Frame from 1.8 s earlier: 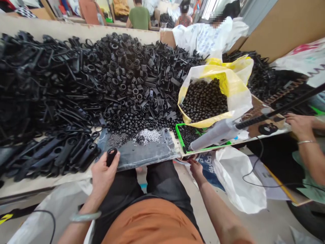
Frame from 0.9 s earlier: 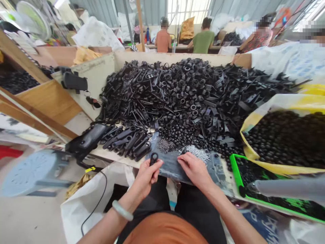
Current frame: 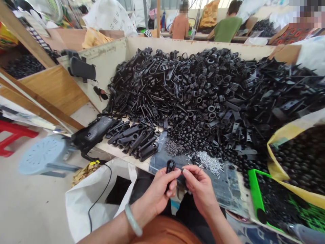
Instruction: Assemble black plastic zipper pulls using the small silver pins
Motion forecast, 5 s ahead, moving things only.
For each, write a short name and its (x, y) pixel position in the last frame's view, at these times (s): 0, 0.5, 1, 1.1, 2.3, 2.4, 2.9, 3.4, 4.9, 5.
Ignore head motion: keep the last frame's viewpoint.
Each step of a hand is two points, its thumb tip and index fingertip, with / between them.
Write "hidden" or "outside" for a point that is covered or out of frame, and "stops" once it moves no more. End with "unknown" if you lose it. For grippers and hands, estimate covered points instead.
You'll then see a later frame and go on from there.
black plastic pull with ring end: (170, 168) (173, 168) (176, 170) (176, 170) (184, 176) (185, 175) (178, 172) (178, 170) (178, 173) (177, 171)
small silver pin: (182, 169) (184, 171) (187, 174) (188, 174) (187, 176) (187, 177) hidden hidden (183, 177) (183, 177)
left hand: (183, 171)/(177, 175) (186, 170)/(179, 176) (188, 172)/(181, 178) (189, 172)/(181, 179) (184, 191)/(188, 183) (185, 189)/(188, 183) (183, 172)/(182, 179) (184, 170)/(181, 175) (182, 176)/(182, 176) (183, 173)/(181, 176)
right hand: (185, 170)/(183, 170) (186, 174)/(185, 175) (190, 174)/(187, 176) (190, 175)/(187, 176) (192, 179)/(188, 180) (192, 179)/(187, 179) (192, 183)/(182, 174) (199, 188)/(185, 176) (191, 183)/(181, 182) (194, 184)/(183, 184)

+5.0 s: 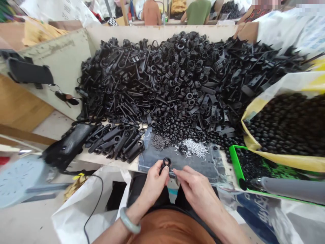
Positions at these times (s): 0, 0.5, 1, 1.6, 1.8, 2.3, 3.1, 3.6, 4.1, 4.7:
black plastic pull with ring end: (165, 165) (160, 162) (160, 155) (167, 158) (166, 157) (168, 158) (171, 159) (170, 161) (176, 170) (177, 168)
flat black plastic lever: hidden hidden (225, 121) (194, 158) (177, 172) (176, 168) (176, 173) (173, 171) hidden hidden
left hand: (171, 166)/(170, 169) (165, 160)/(166, 162) (166, 152)/(166, 155) (173, 155)/(172, 153) (177, 158)/(173, 156) (173, 157)/(173, 154) (176, 159)/(178, 158) (176, 161)/(177, 161) (178, 178)/(182, 175) (177, 174)/(183, 172)
right hand: (182, 174)/(173, 176) (204, 149)/(200, 144) (220, 119)/(219, 117) (195, 158)/(192, 160) (187, 177)/(186, 184) (181, 176)/(176, 167) (181, 180)/(175, 173) (181, 175)/(176, 169) (177, 170)/(176, 174) (178, 169)/(174, 167)

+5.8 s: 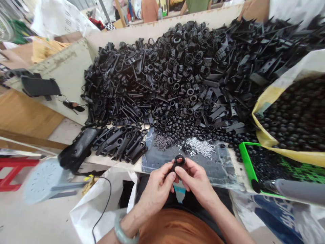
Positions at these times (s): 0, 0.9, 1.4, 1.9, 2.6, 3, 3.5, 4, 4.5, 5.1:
black plastic pull with ring end: (177, 165) (167, 159) (165, 164) (162, 162) hidden hidden hidden hidden hidden hidden
black plastic pull with ring end: hidden hidden hidden hidden (147, 121) (149, 120) (164, 150) (165, 159) (166, 173) (167, 180)
black plastic threaded collar: hidden hidden hidden hidden hidden hidden hidden (197, 112) (173, 159) (177, 168)
left hand: (176, 172)/(181, 166) (169, 162)/(169, 157) (169, 166)/(172, 171) (165, 162)/(171, 162) (131, 142)/(129, 144) (133, 144)/(128, 142) (166, 141)/(169, 140) (165, 146)/(175, 147) (170, 158)/(176, 163) (174, 164)/(181, 167)
right hand: (174, 167)/(172, 165) (166, 175)/(169, 170) (163, 177)/(171, 192) (168, 170)/(163, 173) (154, 125)/(153, 125) (151, 122)/(151, 125) (171, 161)/(168, 164) (195, 112)/(196, 105) (177, 166)/(172, 156) (181, 170)/(175, 162)

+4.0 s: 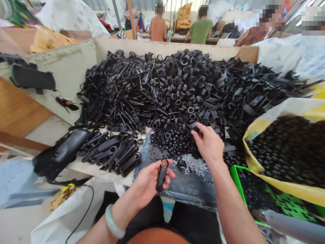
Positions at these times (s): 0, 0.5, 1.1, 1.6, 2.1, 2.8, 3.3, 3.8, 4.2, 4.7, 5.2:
black plastic pull with ring end: (162, 176) (163, 194) (163, 202) (166, 198) (168, 197) (165, 194) (165, 195) (161, 201) (151, 175) (160, 169) (159, 169)
black plastic threaded collar: (196, 130) (170, 178) (174, 188) (172, 188) (172, 193) (168, 191) (169, 188) (166, 192) (155, 169) (164, 166) (162, 166)
left hand: (162, 161)/(172, 163) (167, 176)/(173, 182) (173, 184)/(178, 188) (171, 194)/(180, 190) (174, 198)/(177, 189) (166, 196)/(171, 175) (175, 199)/(175, 193) (172, 205)/(174, 197) (156, 174)/(153, 179) (159, 171)/(158, 172) (159, 171)/(158, 172)
right hand: (195, 130)/(196, 124) (174, 186)/(169, 173) (178, 191)/(172, 181) (179, 192)/(172, 183) (178, 196)/(173, 180) (171, 189)/(170, 178) (170, 182)/(165, 180) (169, 194)/(163, 185) (183, 172)/(181, 174) (183, 175)/(181, 177) (169, 172)/(168, 175)

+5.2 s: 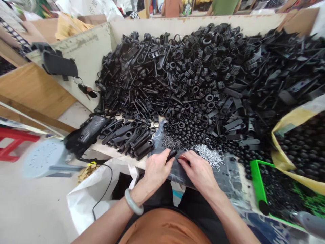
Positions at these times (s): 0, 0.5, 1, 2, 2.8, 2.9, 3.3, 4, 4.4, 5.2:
black plastic pull with ring end: (171, 156) (169, 155) (168, 158) (168, 166) (158, 158) (158, 158) (158, 158) (165, 161) (166, 163) (169, 164)
black plastic threaded collar: (174, 153) (172, 152) (172, 155) (171, 162) (159, 154) (159, 153) (160, 154) (166, 157) (166, 158) (170, 160)
small silver pin: hidden hidden hidden hidden hidden hidden hidden (175, 161) (177, 162) (181, 165)
left hand: (170, 157)/(170, 158) (168, 157)/(168, 159) (175, 158)/(171, 166) (174, 167)/(171, 173) (166, 157)/(164, 170) (166, 157)/(164, 169) (166, 157)/(164, 171) (175, 160)/(170, 167) (177, 161)/(171, 170) (182, 165)/(177, 172)
right hand: (181, 159)/(179, 162) (180, 159)/(177, 161) (179, 160)/(179, 163) (176, 167)/(177, 172) (184, 154)/(182, 157) (182, 155)/(181, 159) (182, 159)/(182, 162) (179, 161)/(177, 161) (180, 163)/(177, 163) (182, 168)/(181, 168)

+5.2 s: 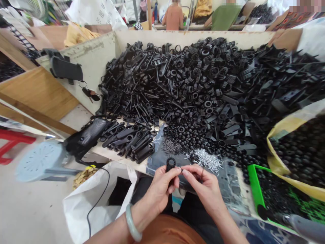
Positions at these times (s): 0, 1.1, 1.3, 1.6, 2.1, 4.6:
black plastic pull with ring end: (170, 167) (178, 177) (178, 177) (178, 174) (175, 171) (172, 169)
black plastic threaded collar: (171, 163) (180, 169) (180, 168) (180, 169) (178, 167) (175, 165)
small silver pin: (181, 169) (183, 173) (182, 174) (181, 175) hidden (176, 172)
left hand: (183, 168)/(178, 175) (185, 186)/(186, 183) (182, 187)/(185, 184) (182, 179)/(184, 182) (178, 173)/(179, 178) (179, 170)/(176, 173)
right hand: (183, 172)/(181, 171) (185, 177)/(182, 174) (186, 176)/(182, 174) (187, 178)/(181, 177) (185, 179)/(177, 172) (187, 180)/(177, 177)

